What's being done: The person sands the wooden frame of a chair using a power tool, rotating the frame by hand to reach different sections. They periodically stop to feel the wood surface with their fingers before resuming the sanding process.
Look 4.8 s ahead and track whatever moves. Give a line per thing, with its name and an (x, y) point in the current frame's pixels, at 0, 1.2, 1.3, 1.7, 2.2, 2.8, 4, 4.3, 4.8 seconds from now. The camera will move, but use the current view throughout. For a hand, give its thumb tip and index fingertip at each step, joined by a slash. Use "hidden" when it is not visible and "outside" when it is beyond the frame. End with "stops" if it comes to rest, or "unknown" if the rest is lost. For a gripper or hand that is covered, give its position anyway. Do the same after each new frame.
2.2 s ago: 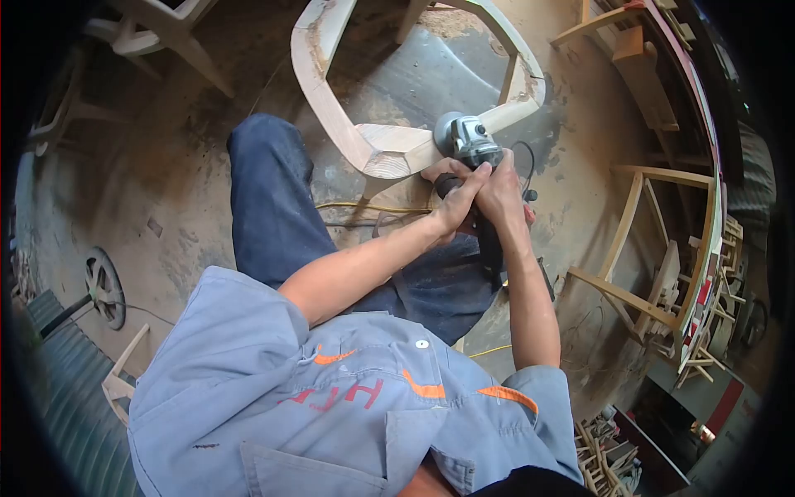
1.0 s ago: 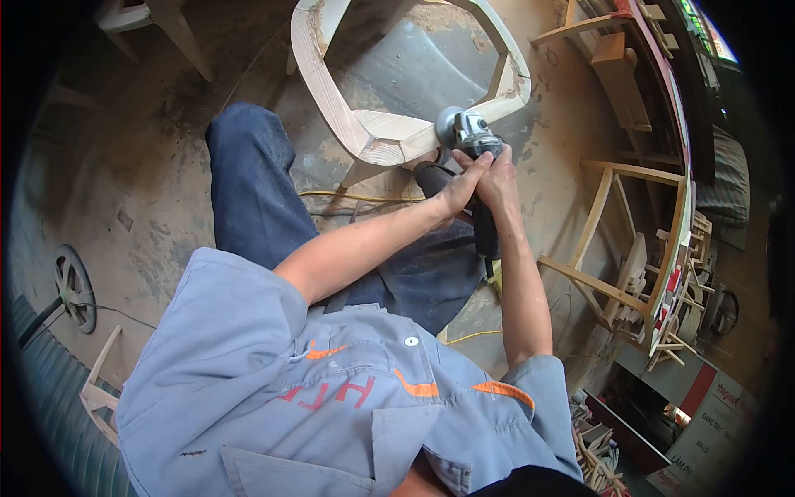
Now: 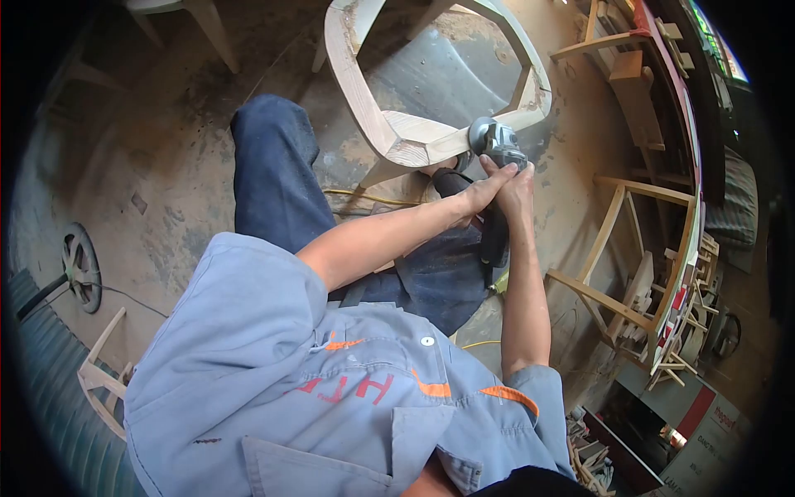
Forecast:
angle grinder with sanding disc: (501, 171) (438, 181) (417, 161) (386, 125) (409, 157) (376, 108) (523, 250) stops
rounded wooden chair frame: (435, 68) (435, 68) (435, 68) (435, 68) (435, 68) (435, 68) (432, 69) (428, 72) (391, 53)
left hand: (512, 166)/(505, 192) (434, 174)/(447, 194) (417, 155)/(434, 179) (374, 116)/(412, 140) (411, 148)/(435, 175) (374, 94)/(405, 118) (342, 105)/(354, 66) (348, 125)/(351, 83) (376, 158)/(346, 119)
right hand: (481, 157)/(515, 166) (406, 179)/(452, 169) (389, 162)/(435, 151) (351, 131)/(401, 116) (378, 157)/(427, 146) (343, 117)/(389, 99) (563, 251)/(532, 232) stops

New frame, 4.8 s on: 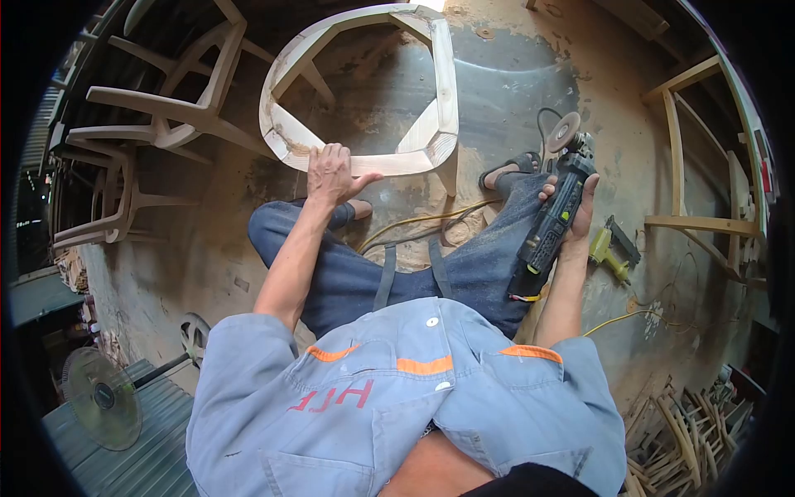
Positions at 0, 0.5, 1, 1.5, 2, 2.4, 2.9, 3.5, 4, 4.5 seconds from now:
angle grinder with sanding disc: (562, 199) (560, 193) (399, 163) (396, 151) (443, 155) (373, 134) (414, 143) (372, 146) (461, 148) (436, 149)
rounded wooden chair frame: (363, 91) (390, 78) stops
left hand: (382, 177)/(346, 159) (466, 185)/(435, 150) (373, 159)/(426, 161) (382, 145)/(427, 150) (430, 142)/(464, 156) (357, 127)/(397, 128) (407, 136)/(441, 145) (363, 140)/(399, 137) (454, 136)/(481, 157) (424, 139)/(462, 149)
right hand: (599, 178)/(555, 174) (591, 172)/(550, 180) (369, 172)/(402, 143) (373, 165)/(402, 136) (417, 155)/(453, 143) (350, 148)/(379, 119) (389, 155)/(423, 130) (356, 160)/(387, 129) (431, 147)/(466, 139) (408, 156)/(448, 135)

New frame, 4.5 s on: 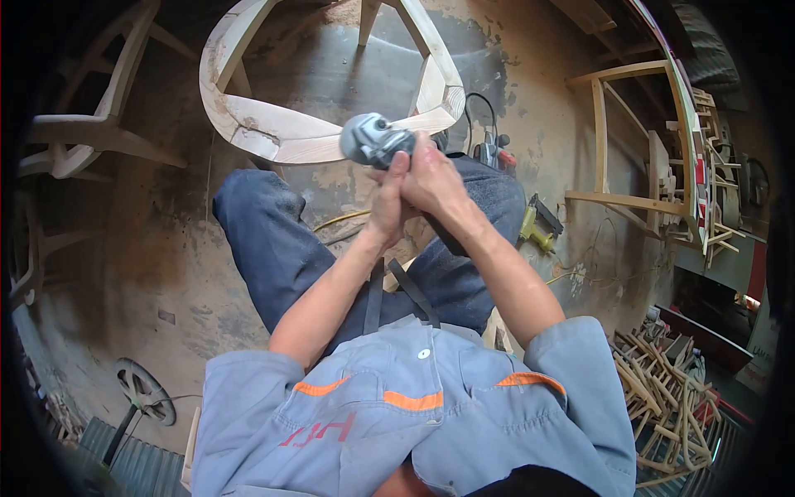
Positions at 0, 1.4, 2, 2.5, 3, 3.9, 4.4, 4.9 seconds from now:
angle grinder with sanding disc: (402, 162) (525, 198) (501, 194) (507, 196) (377, 195) (475, 167) (430, 179) (406, 176)
rounded wooden chair frame: (333, 65) (333, 58) (344, 49) (357, 79) stops
left hand: (395, 153)/(426, 159) (348, 161)/(313, 85) (356, 165)/(322, 110) (467, 253)/(441, 204) (375, 194)/(412, 188) (490, 152)/(490, 171) (437, 177)/(458, 183) (404, 171)/(431, 175)
right hand: (373, 172)/(414, 145) (556, 171)/(526, 177) (535, 163)/(502, 169) (520, 165)/(502, 177) (357, 215)/(389, 164) (452, 158)/(477, 155) (413, 193)/(447, 161) (379, 191)/(416, 160)

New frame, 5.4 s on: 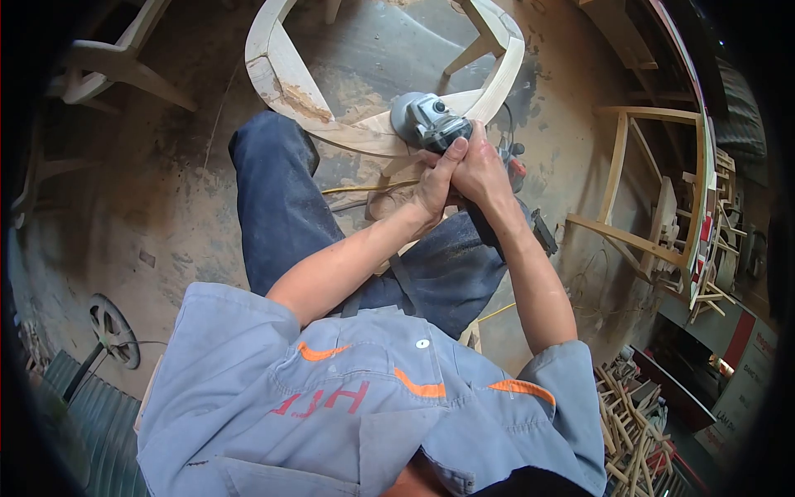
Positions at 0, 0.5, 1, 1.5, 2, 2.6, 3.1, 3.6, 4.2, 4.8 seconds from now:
angle grinder with sanding disc: (451, 147) (495, 134) (418, 147) (477, 140) (507, 134) (392, 163) (453, 152) (524, 141) (452, 139) (523, 130)
left hand: (459, 139)/(475, 151) (507, 122)/(511, 142) (421, 136)/(457, 147) (486, 134)/(497, 149) (521, 124)/(522, 142) (395, 159)/(434, 159) (460, 147)/(477, 156) (540, 130)/(530, 150) (454, 127)/(474, 141) (541, 119)/(529, 139)
right hand: (428, 150)/(469, 132) (474, 129)/(505, 125) (405, 145)/(437, 133) (451, 143)/(491, 129) (484, 129)/(517, 127) (374, 174)/(414, 148) (435, 161)/(471, 139) (503, 128)/(531, 137) (441, 136)/(468, 127) (502, 118)/(533, 126)

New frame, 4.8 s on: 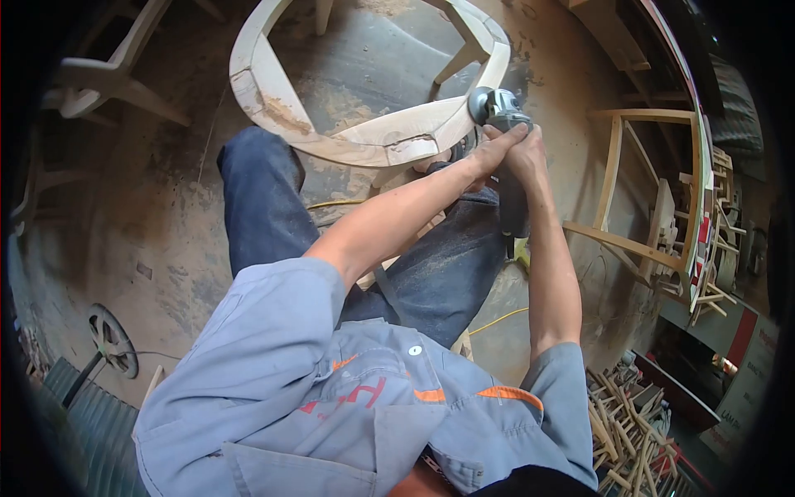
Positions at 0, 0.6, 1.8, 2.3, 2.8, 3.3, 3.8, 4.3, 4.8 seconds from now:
angle grinder with sanding disc: (508, 138) (315, 149) (325, 163) (386, 173) (365, 175) (440, 189) (413, 157) (533, 192) (527, 236)
left hand: (524, 125)/(516, 147) (295, 149)/(348, 145) (307, 158)/(363, 159) (378, 170)/(415, 177) (351, 167)/(393, 173) (446, 190)/(463, 205) (407, 145)/(445, 163) (467, 157)/(458, 93) (270, 143)/(293, 95)
right hand: (484, 126)/(518, 133) (290, 168)/(333, 131) (297, 178)/(344, 144) (359, 187)/(406, 154) (336, 182)/(383, 161) (418, 196)/(460, 182) (400, 152)/(432, 145) (551, 154)/(535, 164) (563, 228)/(534, 217)

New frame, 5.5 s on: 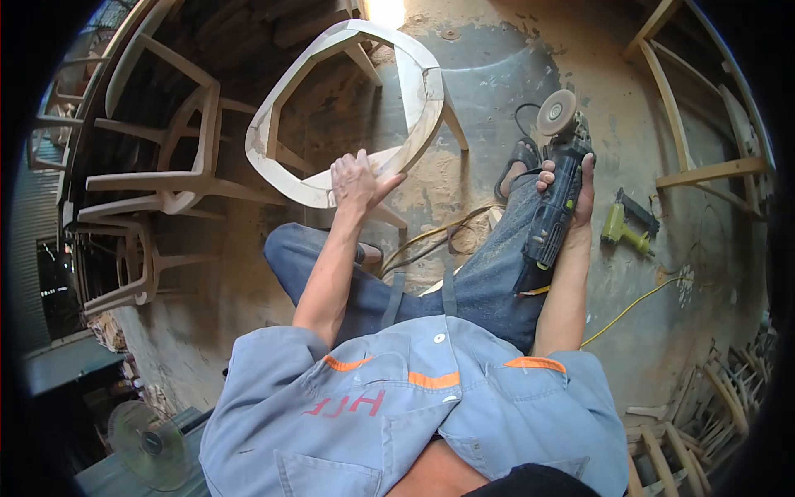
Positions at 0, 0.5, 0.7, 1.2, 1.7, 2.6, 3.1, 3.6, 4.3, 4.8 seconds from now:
angle grinder with sanding disc: (560, 189) (518, 196) (444, 183) (415, 172) (473, 145) (484, 144) (358, 176) (421, 148) (378, 175) (467, 133)
left hand: (402, 181)/(363, 156) (498, 254)/(483, 223) (423, 193)/(472, 187) (401, 166)/(454, 168) (468, 124)/(506, 147) (473, 124)/(512, 148) (341, 172)/(393, 159) (404, 142)/(451, 142) (361, 170)/(414, 161) (455, 118)/(490, 139)
right hand: (594, 155)/(552, 163) (518, 148)/(506, 167) (415, 175)/(444, 157) (396, 190)/(424, 155) (441, 149)/(474, 137) (457, 144)/(487, 128) (353, 181)/(372, 156) (405, 165)/(428, 129) (371, 182)/(394, 158) (440, 137)/(471, 122)

